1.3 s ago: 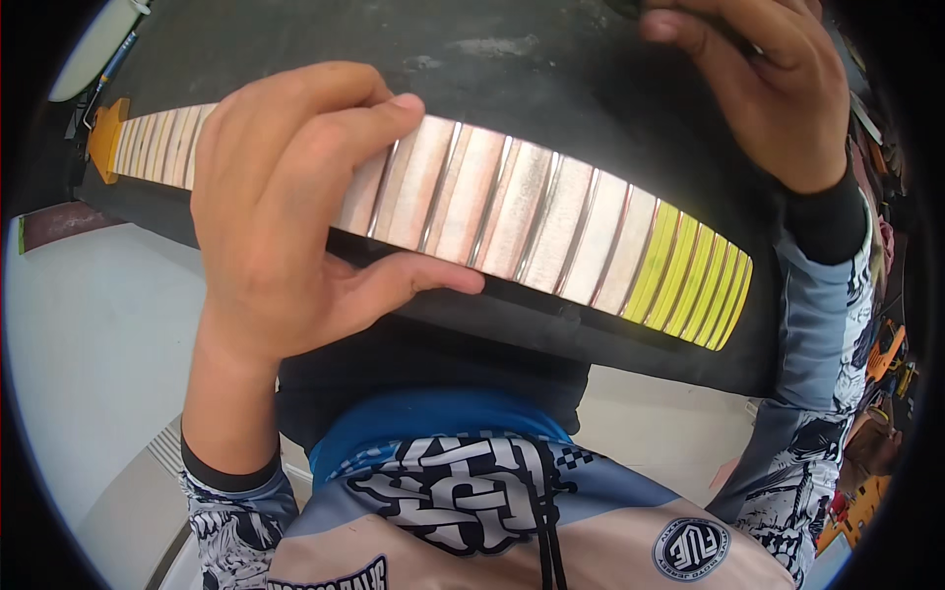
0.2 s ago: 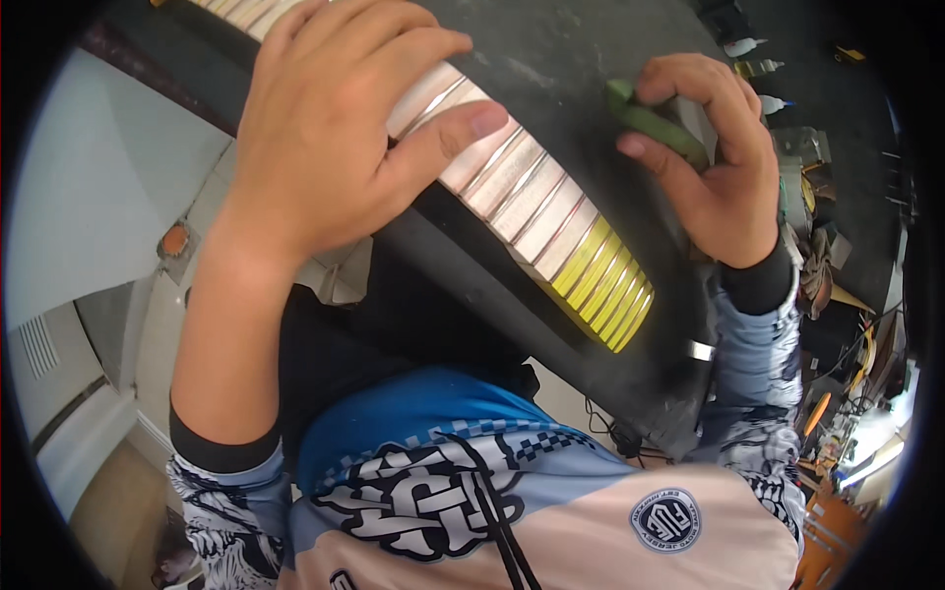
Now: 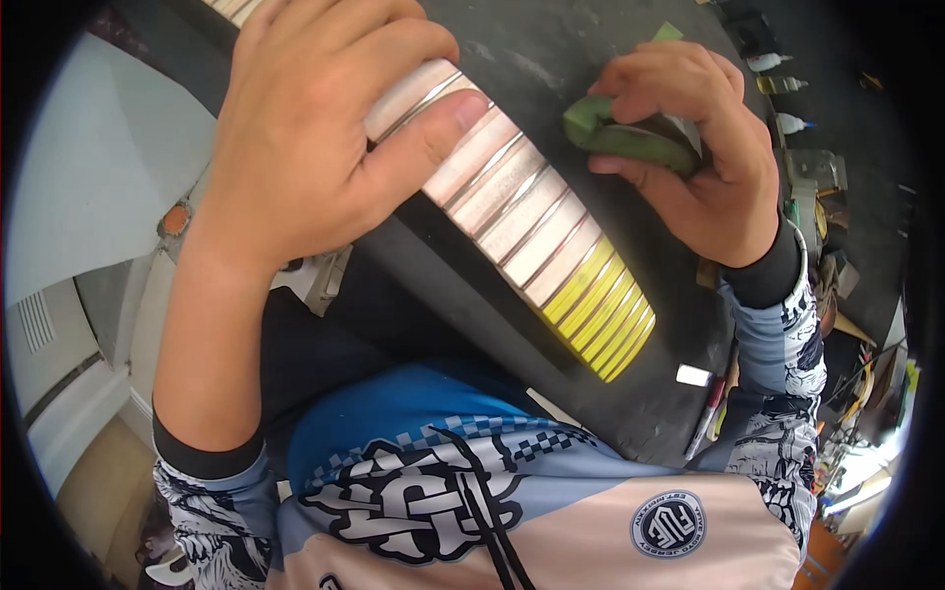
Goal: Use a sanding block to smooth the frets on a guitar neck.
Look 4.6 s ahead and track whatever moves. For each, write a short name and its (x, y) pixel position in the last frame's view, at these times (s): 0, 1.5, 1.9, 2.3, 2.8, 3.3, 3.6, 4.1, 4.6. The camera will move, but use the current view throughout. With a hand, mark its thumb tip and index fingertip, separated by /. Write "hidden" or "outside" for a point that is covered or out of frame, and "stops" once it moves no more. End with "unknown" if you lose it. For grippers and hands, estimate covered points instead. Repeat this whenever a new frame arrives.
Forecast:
guitar neck with taped fretboard: (450, 147) (450, 170) hidden hidden hidden hidden hidden hidden hidden
green sanding block: (642, 125) (590, 78) (585, 78) (582, 81) (579, 80) (577, 81) (595, 74) (601, 80) (579, 81)
right hand: (613, 153)/(620, 101) (605, 175)/(554, 148) (601, 184)/(549, 157) (594, 194)/(546, 170) (593, 185)/(546, 169) (596, 193)/(552, 174) (600, 187)/(554, 170) (606, 182)/(560, 163) (598, 186)/(553, 166)

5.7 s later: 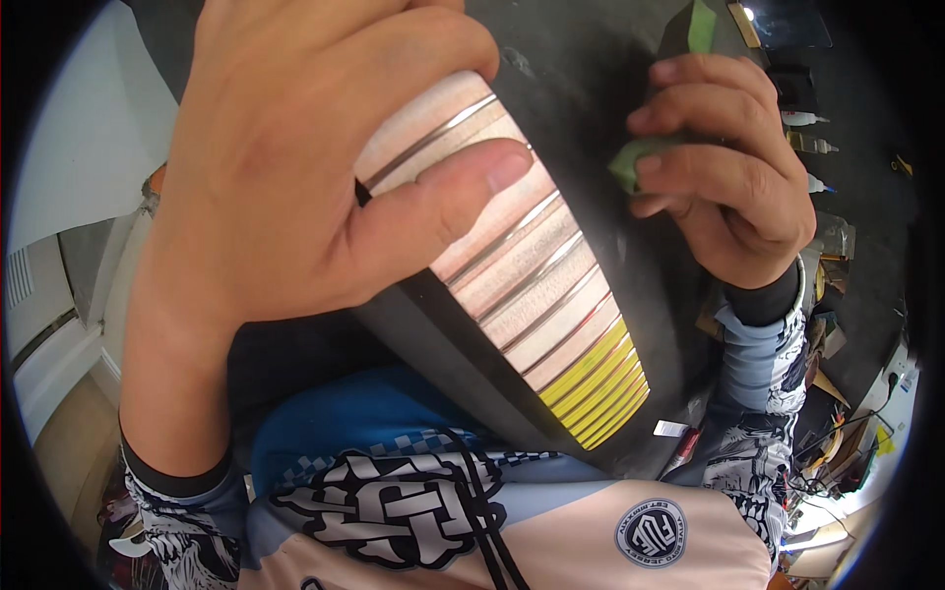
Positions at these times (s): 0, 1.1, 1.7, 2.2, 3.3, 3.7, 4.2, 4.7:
guitar neck with taped fretboard: hidden hidden hidden (473, 249) (499, 241) (498, 236) (505, 236) (509, 235)
green sanding block: (679, 111) (654, 145) (636, 146) (610, 160) (649, 134) (636, 131) (659, 128) (647, 132)
right hand: (647, 188)/(640, 157) (643, 254)/(616, 217) (619, 276)/(582, 245) (611, 299)/(568, 264) (634, 253)/(600, 228) (623, 268)/(584, 251) (636, 262)/(599, 239) (634, 256)/(596, 227)

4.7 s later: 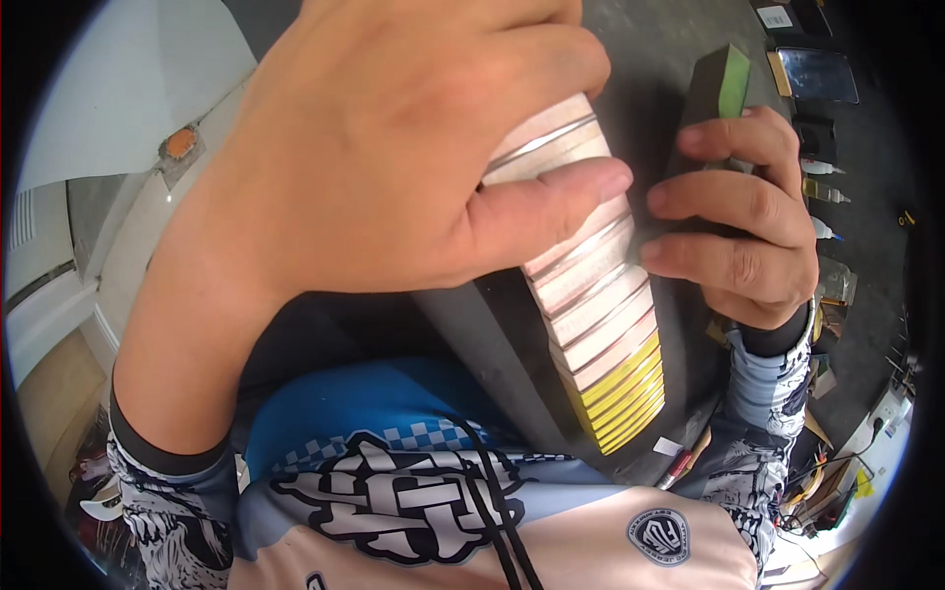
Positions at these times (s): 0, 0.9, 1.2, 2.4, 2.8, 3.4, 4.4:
guitar neck with taped fretboard: (569, 239) (546, 237) (547, 241) (555, 245) (523, 213) (553, 174) (560, 170)
green sanding block: (698, 162) (689, 162) (684, 163) (711, 152) (728, 147) (723, 245) (729, 244)
left hand: (466, 108)/(463, 38) (499, 138)/(507, 64) (486, 132)/(489, 58) (473, 138)/(481, 59) (499, 131)/(512, 65) (550, 122)/(571, 70) (589, 163)/(593, 80)
right hand: (672, 273)/(644, 242) (676, 278)/(643, 253) (667, 281)/(634, 256) (692, 245)/(678, 229) (675, 222)/(687, 155) (639, 293)/(645, 255) (628, 324)/(629, 282)

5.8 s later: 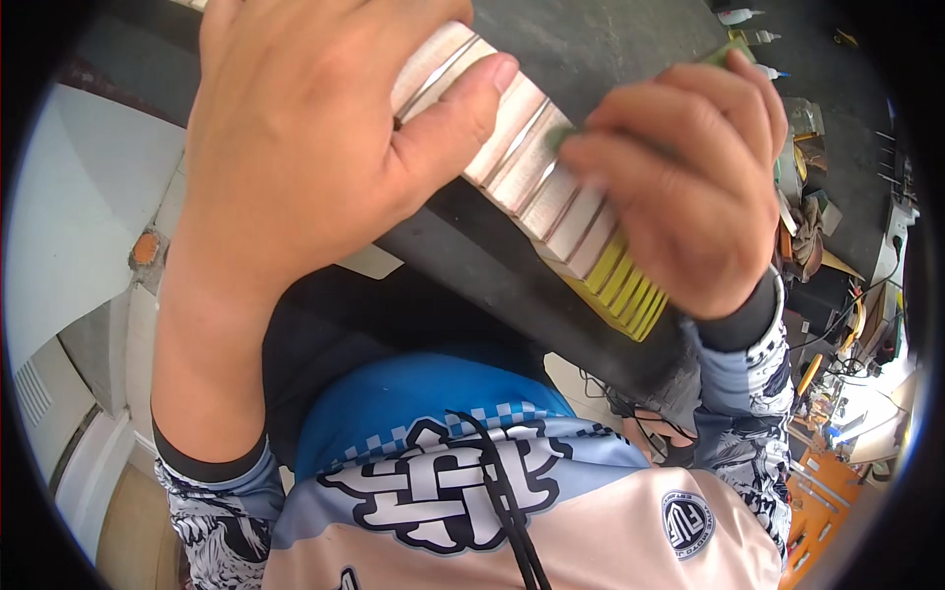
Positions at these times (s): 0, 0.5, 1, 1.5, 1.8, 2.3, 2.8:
guitar neck with taped fretboard: (465, 103) (479, 105) (478, 101) (472, 100) (490, 100) (467, 102) (482, 109)
green sanding block: (661, 111) (664, 105) (669, 103) (651, 125) (678, 104) (721, 93) (698, 133)
left hand: (472, 74)/(442, 18) (497, 73)/(465, 13) (500, 77)/(471, 11) (510, 82)/(469, 14) (501, 81)/(467, 14) (474, 68)/(461, 13) (459, 71)/(455, 14)
right hand: (612, 189)/(582, 153) (614, 195)/(588, 159) (627, 192)/(585, 155) (618, 202)/(583, 163) (618, 182)/(584, 151) (684, 118)/(682, 91) (663, 172)/(671, 127)

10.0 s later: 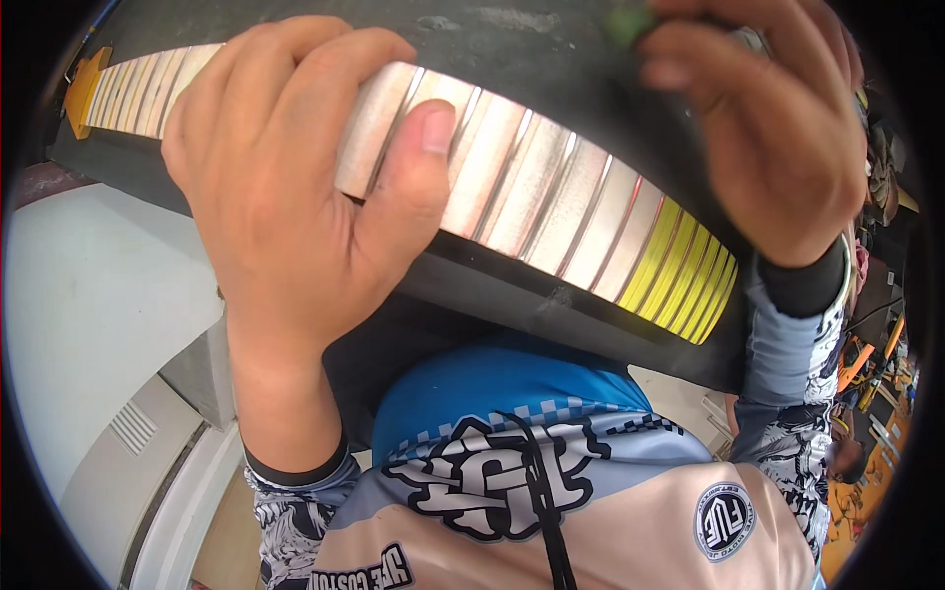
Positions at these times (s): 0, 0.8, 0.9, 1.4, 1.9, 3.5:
guitar neck with taped fretboard: (416, 145) (408, 169) (405, 166) (424, 162) (425, 188) (370, 122)
green sanding block: (694, 37) (735, 33) (677, 38) (629, 18) (609, 68) (603, 60)
left hand: (396, 112)/(380, 57) (396, 144)/(381, 75) (395, 141)/(381, 75) (396, 148)/(392, 78) (419, 172)/(400, 111) (384, 105)/(338, 55)
right hand: (653, 50)/(670, 35) (677, 89)/(689, 38) (669, 89)/(685, 41) (659, 83)/(681, 41) (689, 140)/(628, 81) (633, 133)/(556, 95)

